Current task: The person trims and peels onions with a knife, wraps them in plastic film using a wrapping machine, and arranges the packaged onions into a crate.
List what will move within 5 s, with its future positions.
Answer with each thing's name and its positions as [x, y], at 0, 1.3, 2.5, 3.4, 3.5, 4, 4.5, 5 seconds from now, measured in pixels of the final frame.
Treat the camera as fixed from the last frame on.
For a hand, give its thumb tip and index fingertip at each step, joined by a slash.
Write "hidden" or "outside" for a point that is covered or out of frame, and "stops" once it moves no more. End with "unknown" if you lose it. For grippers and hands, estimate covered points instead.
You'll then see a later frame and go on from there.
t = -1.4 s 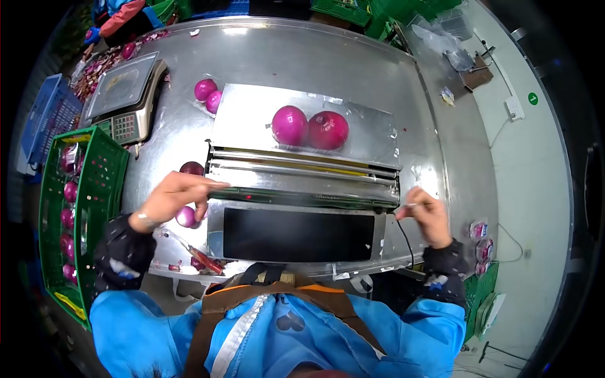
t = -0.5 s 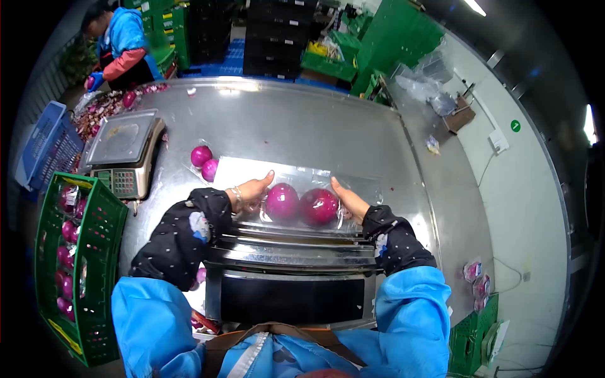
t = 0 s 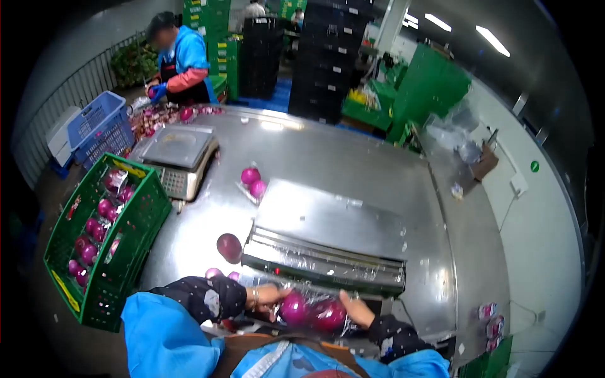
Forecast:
clear tray with two large red onions: [313, 311] [295, 362] [121, 191] [128, 186] stops
clear tray with two bright purple onions: [253, 183] [253, 183] [253, 183] [232, 190] [201, 198] [200, 211] [327, 212] [333, 219]
clear plastic wrapping film: [312, 288] [323, 263] [323, 263] [323, 263] [323, 263] [323, 263] [323, 263] [325, 257]
left hand: [291, 287]/[279, 309] [300, 326]/[306, 313] [96, 192]/[110, 190] [139, 170]/[139, 161] [177, 181]/[176, 168] [198, 213]/[190, 206] [321, 218]/[307, 195] [261, 231]/[270, 230]
right hand: [343, 292]/[343, 308] [312, 318]/[309, 321] [144, 254]/[146, 243] [227, 207]/[232, 179] [212, 218]/[213, 190] [203, 214]/[210, 202] [334, 222]/[342, 202] [394, 271]/[383, 262]

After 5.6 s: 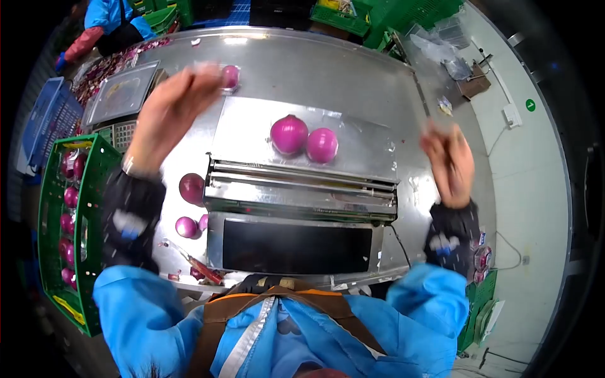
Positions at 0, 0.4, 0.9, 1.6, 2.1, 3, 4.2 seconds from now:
clear tray with two bright purple onions: [304, 140] [306, 139] [302, 203] [290, 256] [286, 278] [208, 264] [63, 194]
clear plastic wrapping film: [312, 151] [301, 164] [299, 193] [299, 185] stops
left hand: [191, 84]/[220, 79] [274, 118]/[277, 122] [272, 157]/[264, 192] [234, 234]/[231, 244] [265, 246]/[263, 244] [167, 274]/[189, 250] [44, 191]/[42, 193]
right hand: [444, 139]/[435, 138] [334, 127]/[334, 130] [337, 172]/[323, 200] [341, 247]/[338, 259] [305, 256]/[300, 256] [226, 243]/[219, 232] [199, 98]/[202, 88]

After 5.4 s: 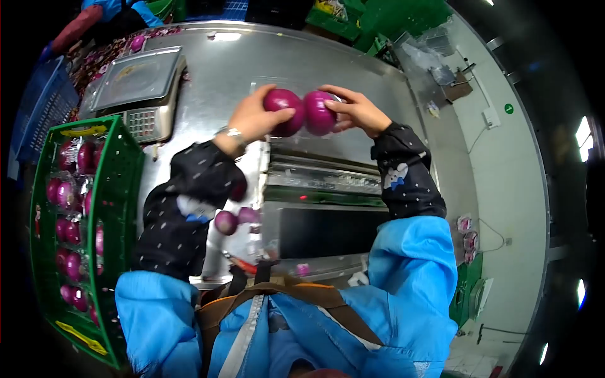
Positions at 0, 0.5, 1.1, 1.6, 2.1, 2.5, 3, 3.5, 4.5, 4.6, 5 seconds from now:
clear tray with a dark red and a purple onion: [301, 112] [366, 138] [366, 138] [366, 135] [377, 168] [354, 240] [363, 258] [360, 273] [112, 267] [47, 240] [84, 202]
clear plastic wrapping film: [321, 179] [321, 179] [341, 186] [338, 153] [353, 187] [346, 217] [360, 188] [360, 188] hidden hidden hidden
left hand: [292, 113]/[274, 91] [339, 141]/[333, 130] [311, 177]/[313, 177] [339, 115]/[333, 115] [362, 130]/[330, 154] [329, 223]/[306, 237] [300, 235]/[300, 247] [354, 242]/[352, 237] [46, 248]/[83, 211] unknown
right hand: [325, 102]/[320, 92] [407, 167]/[405, 152] [434, 195]/[430, 195] [378, 129]/[373, 127] [392, 150]/[386, 171] [375, 221]/[371, 238] [392, 235]/[392, 248] [365, 241]/[353, 251] [203, 239]/[177, 206] [169, 232]/[157, 206] [216, 186]/[221, 168]

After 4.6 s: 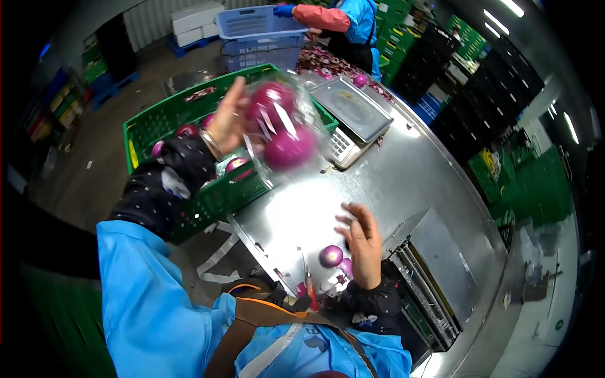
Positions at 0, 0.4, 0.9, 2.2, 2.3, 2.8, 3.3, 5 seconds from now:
clear tray with a dark red and a purple onion: [281, 128] [263, 137] [259, 142] stops
large dark red onion: [359, 235] [359, 235] [357, 224] [364, 109] [364, 111] [400, 175] [461, 319] [462, 281]
clear plastic tray for a single onion: hidden hidden [305, 66] [316, 76] [316, 76] [393, 95] [461, 260] [457, 279]
left hand: [242, 81]/[269, 100] [238, 115]/[249, 125] [279, 73]/[278, 65] [305, 85]/[309, 83] [307, 82]/[308, 81] [364, 97]/[366, 97] [441, 243]/[439, 246] [437, 274]/[434, 275]
right hand: [355, 225]/[356, 206] [366, 229]/[377, 223] [349, 223]/[368, 213] [375, 104]/[383, 103] [360, 109]/[374, 99] [416, 173]/[407, 168] [465, 324]/[471, 314] [483, 350]/[479, 350]

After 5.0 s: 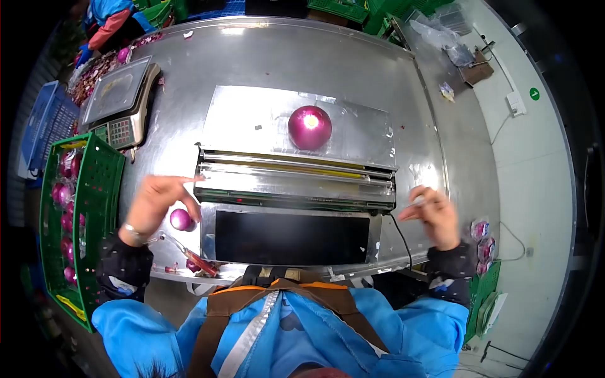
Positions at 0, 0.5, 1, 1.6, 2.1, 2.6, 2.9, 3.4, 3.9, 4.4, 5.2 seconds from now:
large dark red onion: [309, 128] [309, 128] [308, 172] [296, 251] [301, 262] [306, 318] [314, 322] [281, 284] [54, 239] [64, 231] [67, 218]
clear plastic tray for a single onion: [301, 130] [301, 130] [302, 175] [292, 249] [294, 260] [305, 310] [312, 315] [275, 283] [55, 239] [66, 233] [69, 217]
clear plastic wrapping film: [302, 186] [305, 139] [303, 185] [292, 238] [296, 201] [296, 201] [296, 201] hidden hidden hidden hidden
left hand: [185, 186]/[201, 181] [280, 105]/[278, 110] [274, 127]/[262, 171] [243, 237]/[236, 244] [238, 234]/[238, 234] [308, 288]/[337, 277] [318, 287]/[343, 289] [241, 302]/[251, 275] [38, 250]/[49, 230] [51, 239]/[61, 240] [58, 224]/[62, 236]
right hand: [428, 204]/[421, 204] [334, 115]/[337, 119] [341, 141]/[327, 172] [339, 238]/[335, 249] [338, 235]/[345, 242] [299, 273]/[295, 275] [322, 300]/[303, 267] [275, 271]/[262, 256] [60, 246]/[52, 225] [81, 230]/[72, 231] [68, 210]/[63, 212]

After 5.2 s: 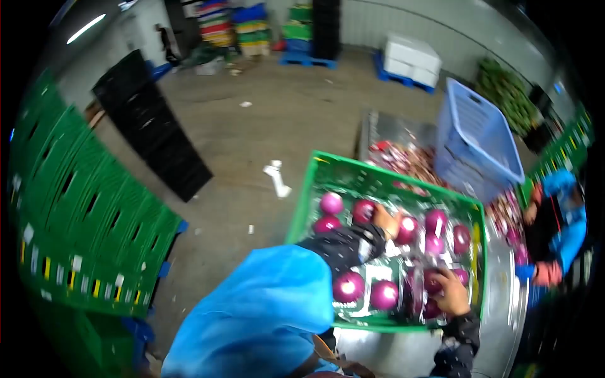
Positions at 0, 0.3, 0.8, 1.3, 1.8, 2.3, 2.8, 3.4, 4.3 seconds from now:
clear tray with two small purple onions: hidden hidden hidden [495, 330] [495, 330] [472, 375] outside hidden hidden
left hand: [401, 210]/[383, 204] [401, 220]/[384, 206] [392, 270]/[385, 273] outside [418, 319]/[422, 316] outside/[456, 374] [389, 371]/[407, 357] outside outside
right hand: [431, 299]/[430, 279] [407, 299]/[435, 267] [423, 291]/[444, 265] [413, 295]/[442, 266] [467, 350]/[479, 349] [438, 373]/[446, 373] outside outside unknown

